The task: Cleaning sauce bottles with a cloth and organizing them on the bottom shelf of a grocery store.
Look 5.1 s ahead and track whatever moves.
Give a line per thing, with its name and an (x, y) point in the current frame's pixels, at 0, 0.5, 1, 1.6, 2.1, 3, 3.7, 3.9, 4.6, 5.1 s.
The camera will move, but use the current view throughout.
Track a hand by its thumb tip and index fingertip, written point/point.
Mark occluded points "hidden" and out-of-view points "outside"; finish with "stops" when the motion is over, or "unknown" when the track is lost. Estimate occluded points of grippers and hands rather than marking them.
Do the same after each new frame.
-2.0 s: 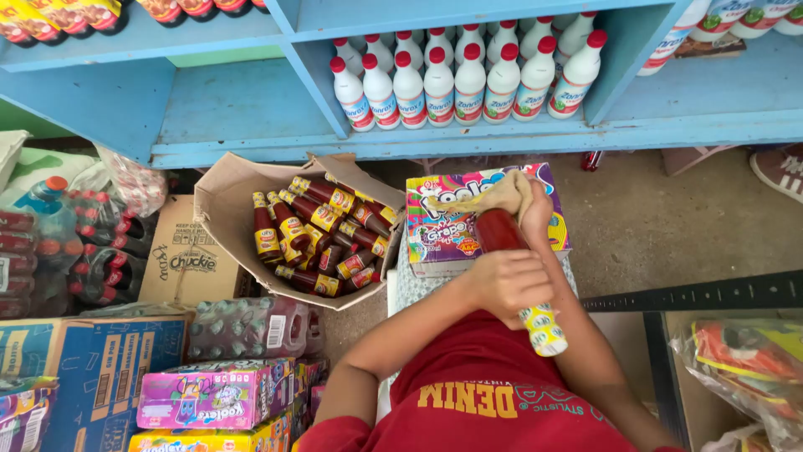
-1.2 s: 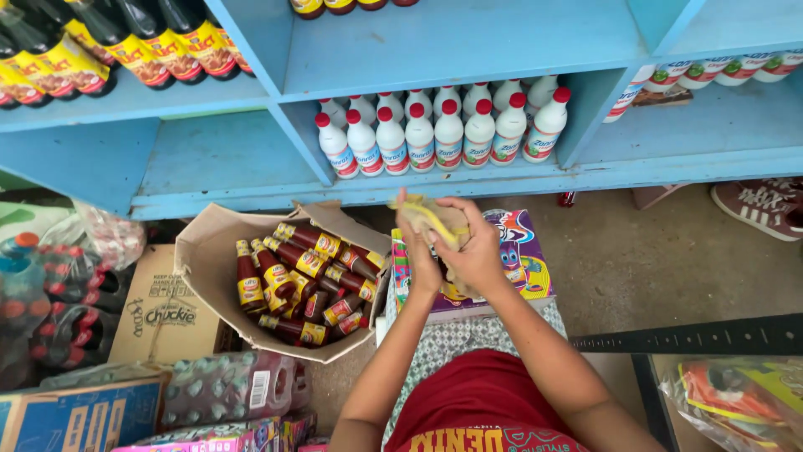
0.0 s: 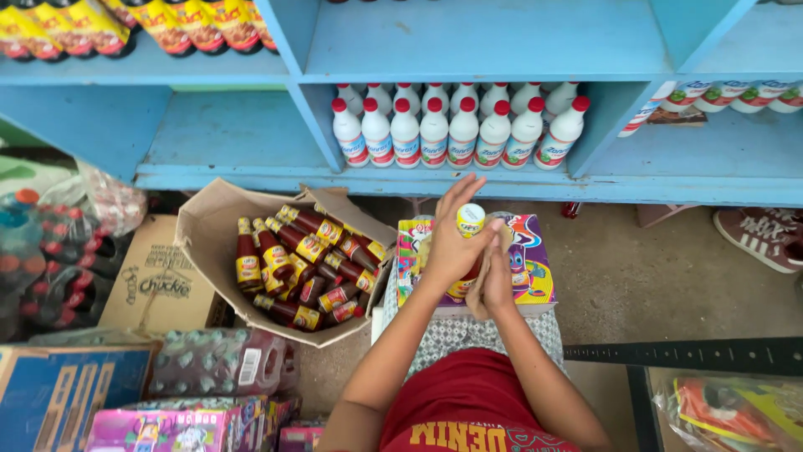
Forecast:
red sauce bottle with yellow label: (468, 255) (458, 267) (466, 258) (471, 246) (478, 250) (474, 245) (480, 257) (478, 260) (493, 263) (507, 266)
beige cloth with yellow trim: (488, 270) (478, 231) (490, 224) (478, 223) (486, 238) (490, 239) (492, 248) (490, 250) (505, 256) (525, 260)
left hand: (497, 223)/(480, 178) (439, 216)/(461, 176) (446, 220)/(465, 192) (468, 232)/(455, 189) (467, 242)/(469, 199) (455, 225)/(473, 203) (474, 237)/(486, 212) (471, 235)/(488, 220) (486, 235)/(494, 218) (502, 244)/(502, 227)
right hand: (495, 238)/(484, 222) (462, 219)/(472, 196) (465, 224)/(473, 197) (478, 214)/(481, 191) (480, 222)/(466, 201) (541, 212)/(478, 209) (493, 222)/(488, 222) (514, 226)/(495, 208) (526, 231)/(507, 218) (535, 236)/(522, 226)

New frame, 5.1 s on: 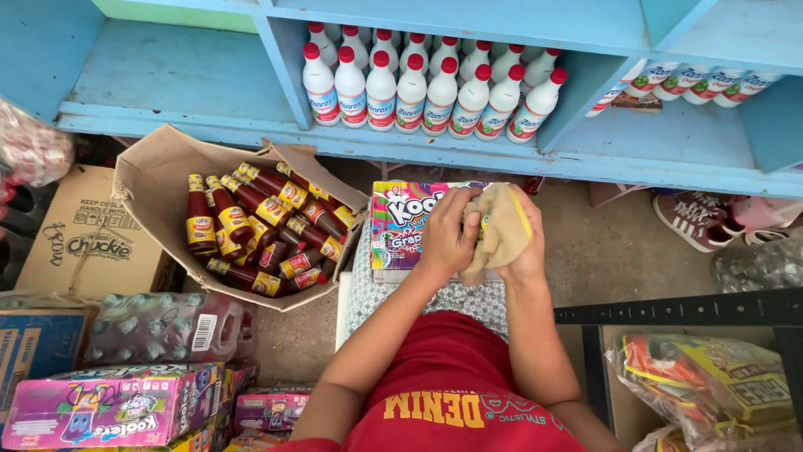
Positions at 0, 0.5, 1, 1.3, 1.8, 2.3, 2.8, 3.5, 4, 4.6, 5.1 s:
red sauce bottle with yellow label: (482, 236) (473, 233) (466, 228) (453, 206) (401, 220) (382, 234) (394, 237) (382, 221) (403, 230) (411, 258) (374, 246)
beige cloth with yellow trim: (499, 230) (480, 234) (427, 214) (425, 208) (426, 225) (397, 238) (434, 229) (449, 230) (422, 230) (449, 235) (458, 243)
left hand: (480, 212)/(479, 194) (468, 212)/(473, 198) (501, 210)/(484, 181) (443, 184)/(440, 152) (369, 164)/(369, 175) (371, 202)/(361, 203) (394, 207)/(385, 216) (333, 176)/(337, 193) (373, 203)/(363, 203) (397, 253)/(382, 256) (339, 231)/(337, 232)
right hand: (512, 205)/(498, 194) (513, 221)/(490, 197) (471, 217)/(474, 189) (447, 231)/(467, 193) (430, 277)/(450, 232) (399, 275)/(407, 238) (397, 263)/(405, 225) (418, 270)/(439, 240) (427, 264)/(424, 220) (427, 268)/(431, 229) (434, 262)/(439, 247)

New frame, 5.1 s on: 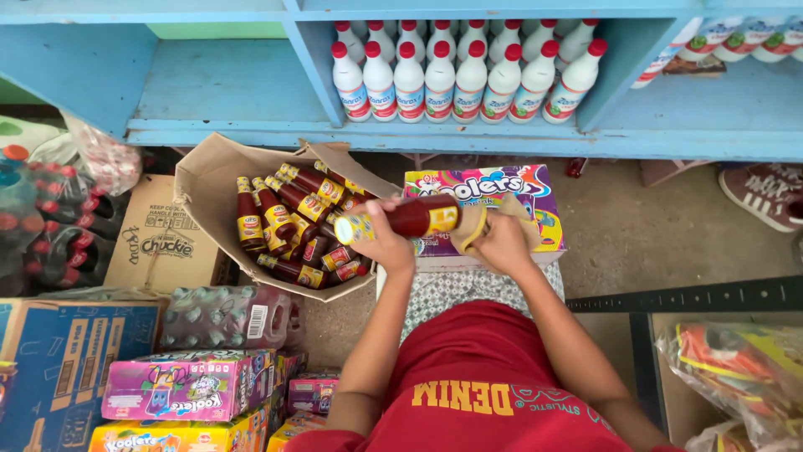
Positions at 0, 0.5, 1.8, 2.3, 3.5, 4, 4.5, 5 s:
red sauce bottle with yellow label: (408, 218) (388, 159) outside outside outside stops
beige cloth with yellow trim: (492, 223) (485, 241) stops
left hand: (374, 204)/(372, 206) (360, 119)/(360, 127) outside outside outside stops
right hand: (467, 238)/(472, 223) (456, 208)/(471, 143) outside outside outside outside outside outside

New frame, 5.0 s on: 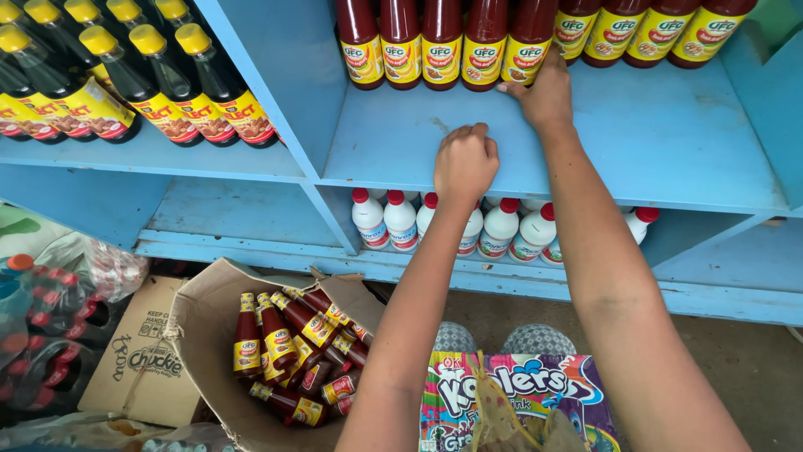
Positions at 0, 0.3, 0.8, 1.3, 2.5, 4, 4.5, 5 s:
red sauce bottle with yellow label: (532, 28) (533, 26) (534, 25) (550, 36) stops
beige cloth with yellow trim: (517, 424) (517, 424) (517, 424) (517, 424) outside outside (506, 402) (521, 384)
left hand: (486, 139)/(483, 129) (485, 139)/(483, 129) (485, 137)/(484, 128) (477, 134)/(473, 121) (359, 386)/(357, 378) unknown
right hand: (500, 88)/(542, 46) (501, 86)/(543, 44) (502, 85)/(545, 42) (509, 112)/(565, 74) outside outside/(580, 446) (578, 392)/(578, 387) outside

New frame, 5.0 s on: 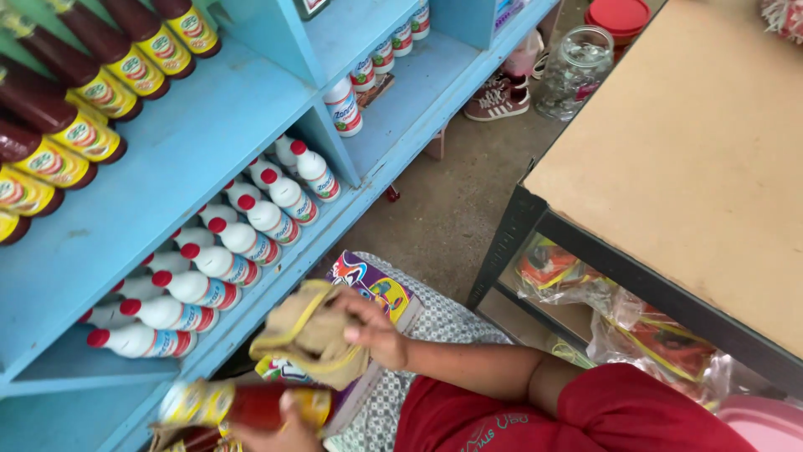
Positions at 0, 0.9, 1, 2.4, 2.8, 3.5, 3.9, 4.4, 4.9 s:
beige cloth with yellow trim: (314, 334) (351, 364) (351, 367) (343, 342) (364, 344) (355, 345) (341, 346) (350, 343) (364, 352)
red sauce bottle with yellow label: (251, 407) (326, 390) (322, 383) (306, 358) (300, 364) (305, 368) stops
left hand: (292, 406)/(245, 398) (266, 393)/(263, 344) (280, 352)/(281, 326) (255, 336)/(266, 317) (224, 352)/(241, 331) (241, 355)/(257, 333) (243, 357)/(260, 337) (247, 352)/(262, 335) (241, 356)/(257, 340)
right hand: (350, 335)/(339, 330) (324, 383)/(306, 355) (326, 388)/(311, 362) (304, 353)/(288, 335) (345, 350)/(331, 337) (340, 344)/(327, 333) (320, 349)/(304, 337) (329, 345)/(320, 343) (345, 364)/(318, 334)

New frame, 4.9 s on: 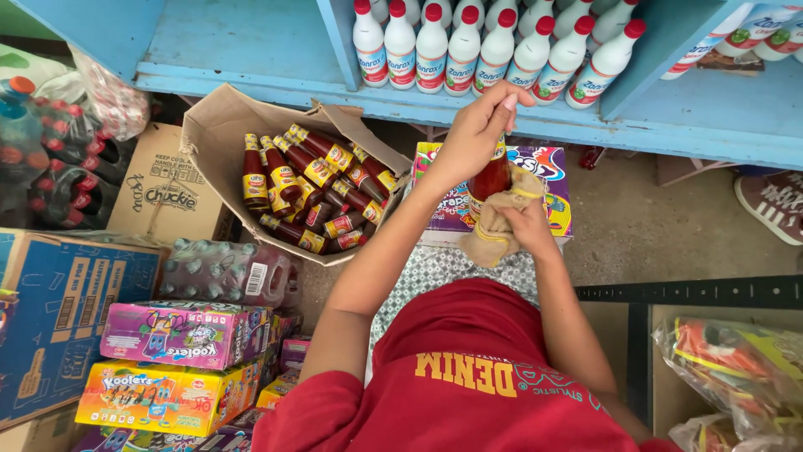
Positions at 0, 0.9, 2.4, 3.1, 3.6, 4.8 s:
beige cloth with yellow trim: (504, 218) (510, 202) (504, 201) (509, 202) (509, 195) (485, 200)
red sauce bottle with yellow label: (491, 173) (493, 181) (480, 175) (486, 170) (482, 178) (467, 154)
left hand: (515, 98)/(528, 104) (547, 123)/(540, 122) (515, 98)/(520, 111) (514, 91)/(519, 103) (523, 96)/(526, 112) (451, 82)/(468, 81)
right hand: (498, 206)/(508, 166) (506, 179)/(511, 148) (502, 178)/(507, 149) (508, 182)/(512, 147) (506, 168)/(508, 139) (488, 182)/(481, 168)

